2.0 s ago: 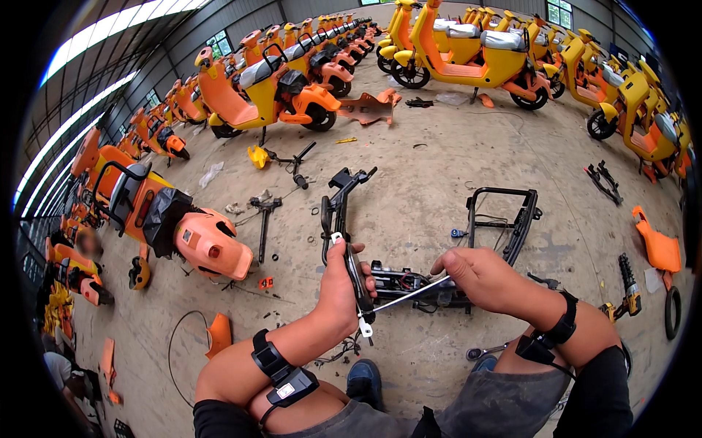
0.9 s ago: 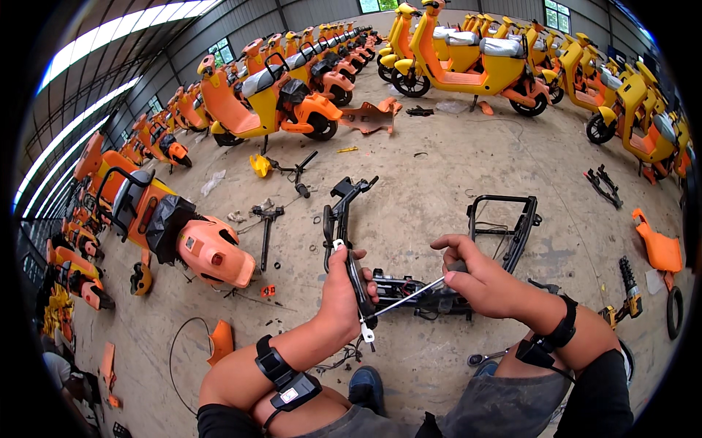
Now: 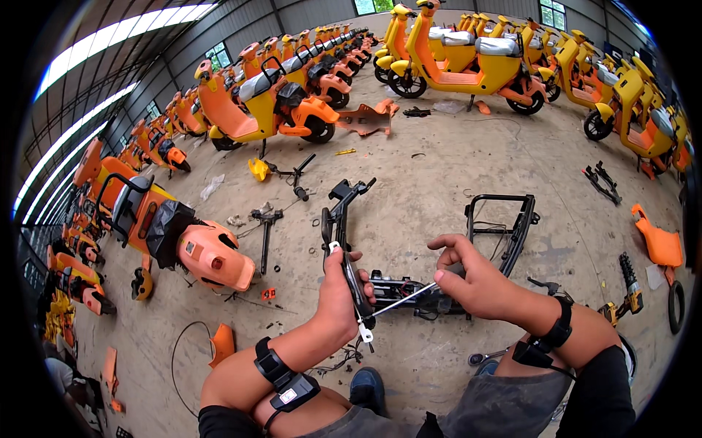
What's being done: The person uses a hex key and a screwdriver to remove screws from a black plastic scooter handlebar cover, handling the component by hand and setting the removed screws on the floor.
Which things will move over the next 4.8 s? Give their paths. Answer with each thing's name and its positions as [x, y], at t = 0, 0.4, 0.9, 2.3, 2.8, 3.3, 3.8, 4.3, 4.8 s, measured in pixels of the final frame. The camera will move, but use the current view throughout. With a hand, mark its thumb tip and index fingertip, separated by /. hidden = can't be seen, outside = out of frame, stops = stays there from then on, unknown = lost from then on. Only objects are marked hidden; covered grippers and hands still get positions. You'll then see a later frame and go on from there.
black plastic cover with metal bracket: [356, 290] [358, 291] [366, 292] [381, 299] [383, 300] [376, 294] [375, 281] [370, 283] [382, 282]
screwdriver with black handle: [428, 287] [432, 286] [406, 300] [442, 354] [440, 355] [456, 337] hidden hidden hidden
left hand: [336, 248]/[360, 258] [338, 249]/[361, 257] [347, 249]/[368, 257] [376, 261]/[384, 257] [379, 263]/[385, 261] [362, 254]/[370, 258] [352, 239]/[363, 246] [344, 239]/[361, 244] [353, 239]/[369, 247]
right hand: [437, 276]/[431, 251] [440, 269]/[434, 252] [420, 298]/[413, 296] [384, 333]/[389, 347] [385, 333]/[391, 344] [400, 302]/[403, 309] [396, 286]/[404, 289] [428, 374]/[431, 371] [424, 371]/[431, 367]

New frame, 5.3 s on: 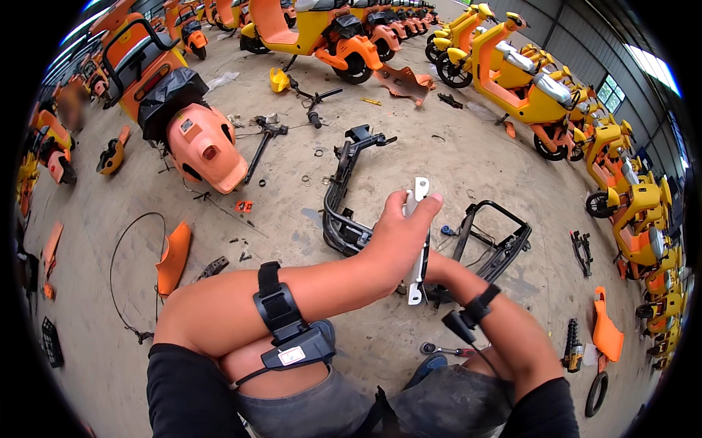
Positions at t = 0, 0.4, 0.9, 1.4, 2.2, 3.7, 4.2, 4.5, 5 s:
black plastic cover with metal bracket: [421, 243] [412, 247] [406, 259] [401, 253] [402, 256] [403, 251] [399, 250] [400, 257] [402, 251]
screwdriver with black handle: hidden [477, 231] [508, 247] [489, 266] [485, 267] [497, 269] [493, 274] [490, 273] [486, 272]
left hand: [431, 194]/[421, 200] [418, 206]/[415, 221] [414, 215]/[426, 225] [400, 209]/[418, 225] [399, 211]/[419, 232] [397, 204]/[425, 238] [396, 206]/[420, 224] [403, 217]/[426, 237] [403, 207]/[425, 227]
right hand: [393, 264]/[388, 242] [491, 209]/[493, 196] [517, 234]/[514, 213] [481, 261]/[488, 237] [479, 265]/[482, 242] [495, 278]/[494, 240] [490, 280]/[496, 263] [483, 310]/[489, 300] [486, 281]/[481, 243]

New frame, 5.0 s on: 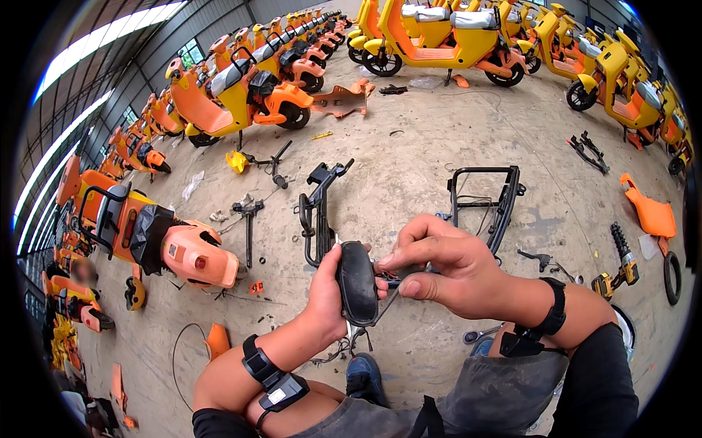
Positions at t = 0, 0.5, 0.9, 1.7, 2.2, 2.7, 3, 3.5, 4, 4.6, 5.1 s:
right hand: [403, 299]/[382, 264] [404, 296]/[387, 267] [405, 306]/[375, 271] [415, 314]/[389, 277] [407, 300]/[385, 269] [405, 297]/[380, 267] [409, 324]/[390, 291] [413, 312]/[389, 278] [409, 309]/[387, 280] [415, 312]/[386, 273] [410, 306]/[384, 268]

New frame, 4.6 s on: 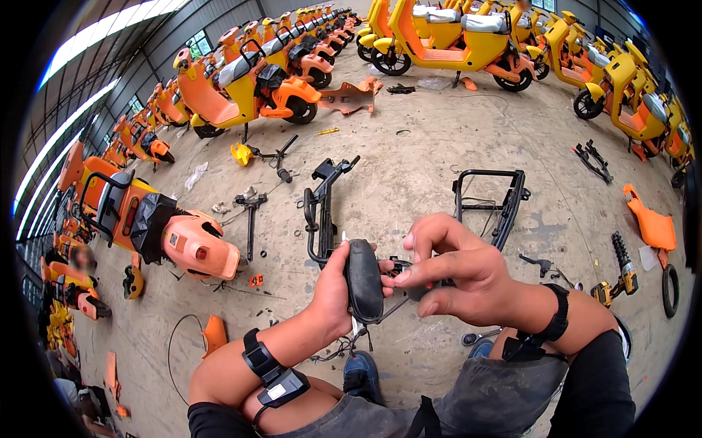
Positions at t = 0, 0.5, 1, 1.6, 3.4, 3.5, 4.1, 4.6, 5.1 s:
black plastic cover with metal bracket: [364, 280] [364, 280] [365, 279] [364, 280] [364, 277] [366, 274] [363, 276] [346, 290] [359, 290]
left hand: [345, 243]/[379, 250] [344, 242]/[378, 249] [344, 242]/[378, 248] [345, 242]/[377, 248] [344, 236]/[368, 249] [343, 236]/[367, 248] [337, 229]/[357, 230] [304, 239]/[334, 244] [328, 243]/[351, 249]
right hand: [424, 308]/[396, 269] [419, 302]/[395, 264] [421, 290]/[401, 256] [422, 314]/[402, 283] [409, 249]/[415, 253] [409, 252]/[416, 256] [437, 311]/[440, 309] [452, 308]/[464, 295] [451, 303]/[463, 290]

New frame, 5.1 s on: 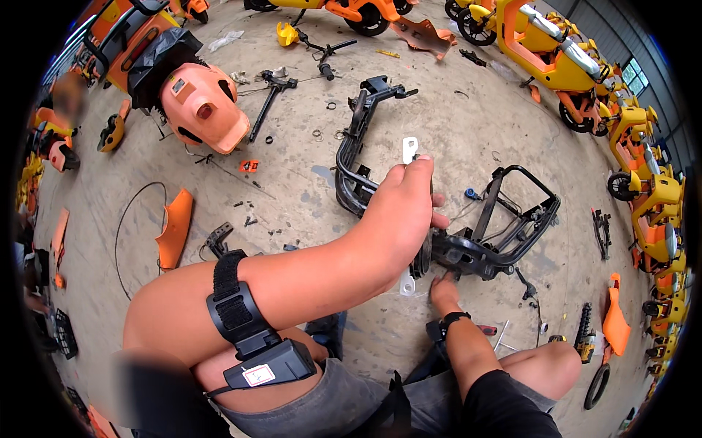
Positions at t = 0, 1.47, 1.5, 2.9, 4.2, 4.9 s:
black plastic cover with metal bracket: [424, 235] [428, 241] [427, 241] [446, 215] [424, 174] [412, 160]
left hand: [422, 160]/[431, 181] [431, 161]/[436, 182] [431, 161]/[436, 182] [438, 152]/[470, 174] [431, 170]/[436, 182] [427, 168]/[424, 174]
right hand: [437, 278]/[453, 271] [406, 287]/[410, 287] [403, 289]/[407, 289] [486, 180]/[464, 202] [458, 183]/[454, 170] [515, 159]/[513, 162]

